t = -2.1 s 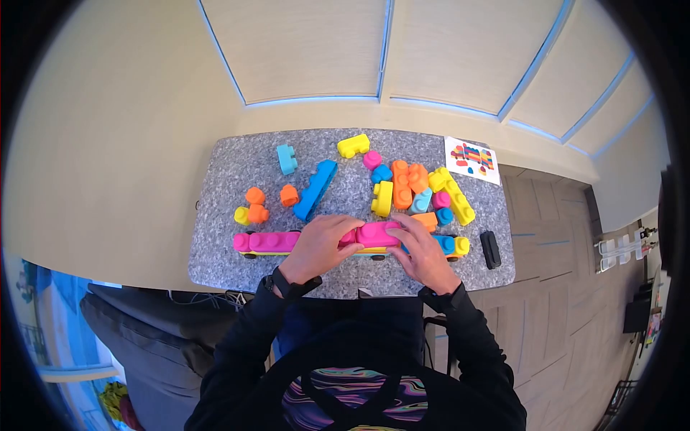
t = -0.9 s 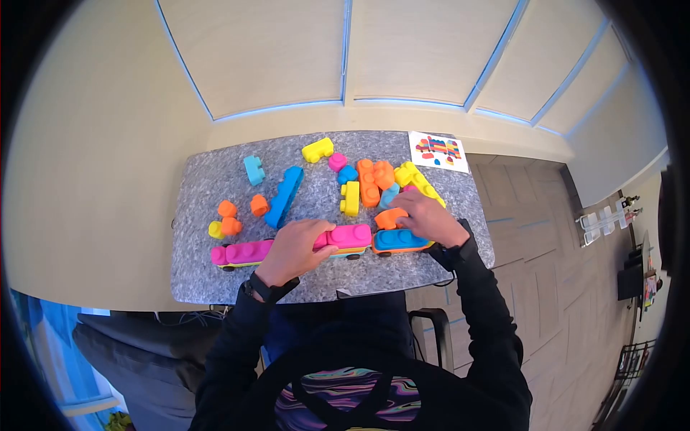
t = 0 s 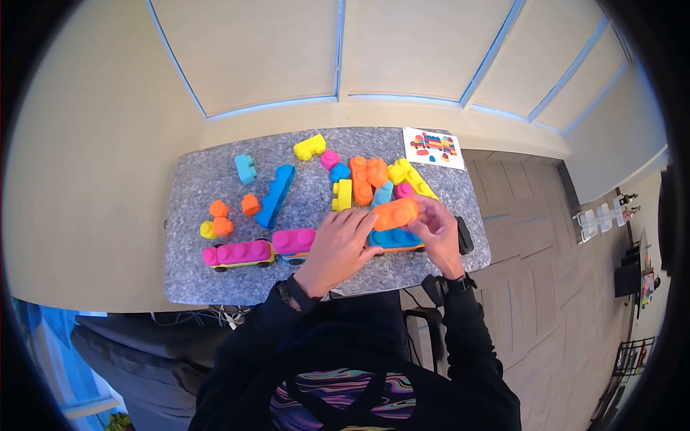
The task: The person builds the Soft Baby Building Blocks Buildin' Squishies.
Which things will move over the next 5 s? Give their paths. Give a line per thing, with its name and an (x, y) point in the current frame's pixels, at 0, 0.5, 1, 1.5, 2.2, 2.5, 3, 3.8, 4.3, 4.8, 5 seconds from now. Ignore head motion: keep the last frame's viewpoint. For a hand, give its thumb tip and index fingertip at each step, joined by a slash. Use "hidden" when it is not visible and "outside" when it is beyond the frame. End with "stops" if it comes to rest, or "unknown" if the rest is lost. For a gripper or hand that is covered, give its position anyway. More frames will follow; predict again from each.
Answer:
orange two-stud block: (395, 213) (398, 227) (399, 232) stops
orange two-stud block: (377, 172) (377, 172) (377, 172) (377, 172) (375, 173) (375, 172) (394, 164) (432, 230) stops
left hand: (380, 248)/(377, 214) (377, 239)/(379, 219) (379, 241)/(378, 227) (377, 242)/(374, 231) (377, 242)/(376, 229) (378, 242)/(376, 229) (378, 244)/(378, 225) (420, 243)/(421, 219) (418, 243)/(416, 223) (418, 242)/(412, 226) (416, 242)/(411, 226)
right hand: (409, 220)/(412, 193) (410, 236)/(414, 219) (411, 242)/(413, 226) (413, 234)/(415, 217) (371, 188)/(375, 163) (371, 180)/(375, 162) (401, 176)/(404, 159) (451, 239)/(445, 220) (440, 243)/(436, 222) stops

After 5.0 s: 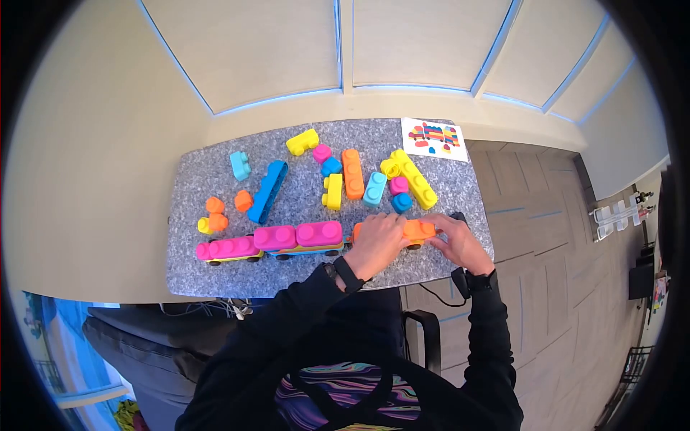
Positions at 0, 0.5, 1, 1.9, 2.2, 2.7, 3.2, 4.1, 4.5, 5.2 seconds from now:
yellow two-stud block: (333, 192) (333, 192) (333, 191) (384, 225) (387, 227) (388, 228) (392, 227) (381, 228) stops
yellow single-stud block: (204, 225) (204, 225) (204, 225) (204, 225) (204, 225) (204, 225) (204, 225) (204, 225) (195, 216) (410, 243)
left hand: (406, 240)/(400, 222) (342, 178)/(321, 173) (341, 195)/(318, 197) (372, 237)/(376, 212) (382, 242)/(377, 218) (388, 236)/(379, 221) (386, 239)/(380, 220) (203, 235)/(204, 216) (192, 224)/(186, 211) (400, 260)/(401, 228)
right hand: (429, 240)/(424, 219) (429, 241)/(424, 219) (430, 241)/(426, 219) (428, 241)/(426, 215) (430, 242)/(427, 216) (431, 240)/(428, 216) (431, 240)/(428, 214) (432, 243)/(429, 215) (436, 233)/(442, 202) (413, 257)/(413, 222)

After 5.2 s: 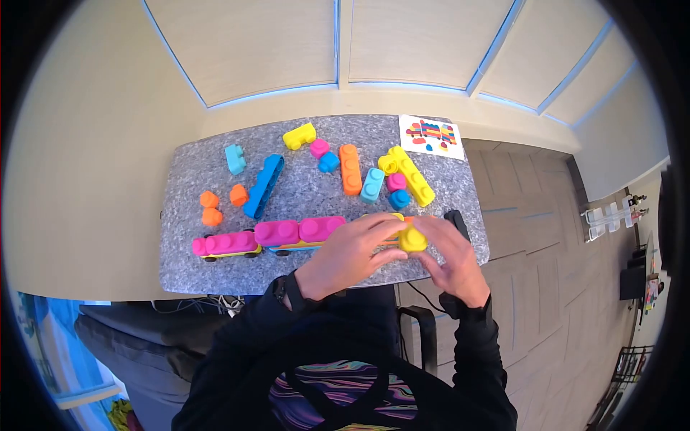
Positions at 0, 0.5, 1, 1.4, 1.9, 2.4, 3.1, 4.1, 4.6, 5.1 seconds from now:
yellow single-stud block: (412, 239) (415, 223) stops
blue single-stud block: (399, 198) (399, 198) (399, 198) (399, 198) (401, 198) (438, 222) (431, 220) stops
light blue two-stud block: (235, 159) (235, 159) (235, 159) (235, 159) (235, 159) (235, 159) (235, 159) (238, 160) (235, 158) (203, 216)
left hand: (403, 256)/(404, 225) (303, 238)/(300, 214) (299, 241)/(300, 219) (298, 241)/(299, 220) (299, 240)/(300, 220) (299, 240)/(300, 220) (300, 240)/(300, 220) (236, 169)/(239, 145) (238, 166)/(232, 140) (216, 230)/(186, 194)
right hand: (414, 253)/(415, 219) (422, 235)/(421, 208) (419, 235)/(417, 209) (416, 194)/(410, 181) (408, 202)/(405, 187) (446, 229)/(445, 210) (436, 229)/(435, 210) (435, 229)/(434, 211) (435, 220)/(436, 198) (240, 247)/(240, 210)

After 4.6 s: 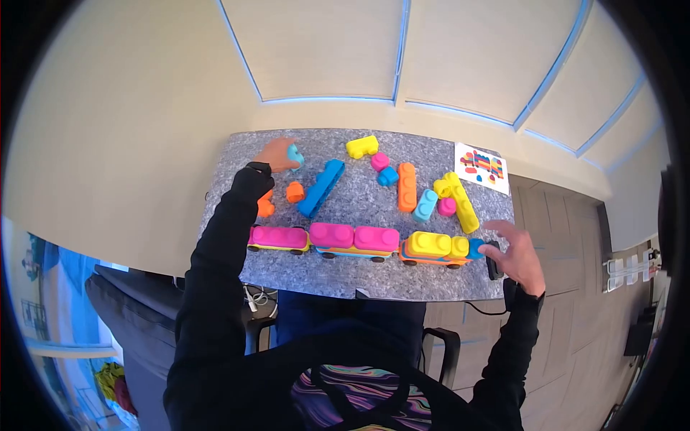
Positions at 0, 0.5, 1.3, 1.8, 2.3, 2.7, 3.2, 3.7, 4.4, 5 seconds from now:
light blue two-stud block: (294, 155) (267, 204) (268, 229) (278, 232) (279, 234) (279, 233) (286, 234) stops
yellow single-stud block: (442, 187) (442, 187) (442, 187) (442, 187) (442, 187) (442, 187) (442, 187) (444, 187) (456, 173) (340, 281)
left hand: (297, 164)/(294, 138) (278, 221)/(255, 180) (265, 241)/(255, 212) (272, 241)/(270, 217) (273, 242)/(273, 219) (274, 243)/(274, 219) (274, 245)/(272, 219) (267, 247)/(264, 217) (255, 241)/(252, 219) (335, 294)/(339, 264)
right hand: (483, 247)/(487, 226) (310, 242)/(316, 206) (282, 237)/(278, 226) (294, 238)/(285, 226) (294, 238)/(288, 230) (293, 239)/(289, 230) (460, 177)/(462, 166) (449, 194)/(443, 178) (460, 181)/(461, 166) (357, 297)/(344, 284)

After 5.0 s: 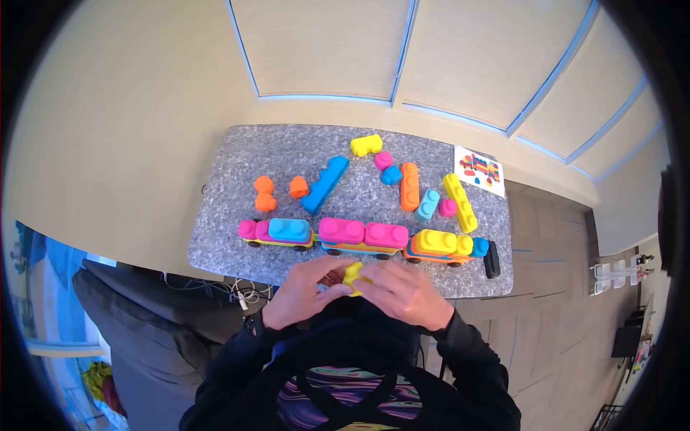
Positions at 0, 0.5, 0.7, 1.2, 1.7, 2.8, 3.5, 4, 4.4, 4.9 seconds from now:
yellow single-stud block: (354, 277) (297, 254) (261, 221) (256, 221) (261, 226) stops
orange single-stud block: (265, 203) (265, 203) (265, 203) (265, 203) (265, 203) (266, 202) (280, 217) (279, 222) stops
left hand: (348, 290)/(353, 259) (297, 272)/(294, 240) (258, 234)/(254, 209) (252, 233)/(250, 208) (257, 237)/(258, 214) (263, 210)/(270, 192) (273, 227)/(278, 203) (271, 234)/(278, 211) (269, 235)/(274, 213) (270, 189)/(267, 178)
right hand: (371, 293)/(360, 279) (352, 291)/(349, 271) (381, 273)/(380, 257) (400, 261)/(404, 246) stops

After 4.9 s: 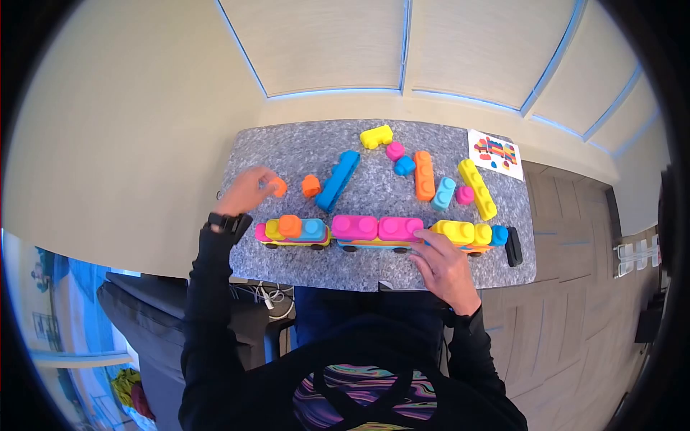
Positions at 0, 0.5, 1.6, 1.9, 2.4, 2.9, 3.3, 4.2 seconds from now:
orange single-stud block: (277, 187) (275, 182) (308, 224) stops
long blue four-stud block: (337, 180) (337, 180) (337, 180) (337, 180) (337, 180) (356, 159) (385, 198) (378, 222)
left hand: (280, 190)/(278, 179) (277, 190)/(275, 172) (304, 236)/(313, 212) (328, 186)/(319, 174) (337, 192)/(319, 180) (340, 176)/(339, 154) (356, 220)/(375, 180) (346, 236)/(348, 204)
right hand: (413, 257)/(415, 244) (413, 257)/(416, 245) (413, 257)/(415, 245) (416, 256)/(417, 243) (438, 262)/(457, 230) (428, 235)/(447, 199) (412, 213)/(423, 173) (412, 237)/(418, 209)

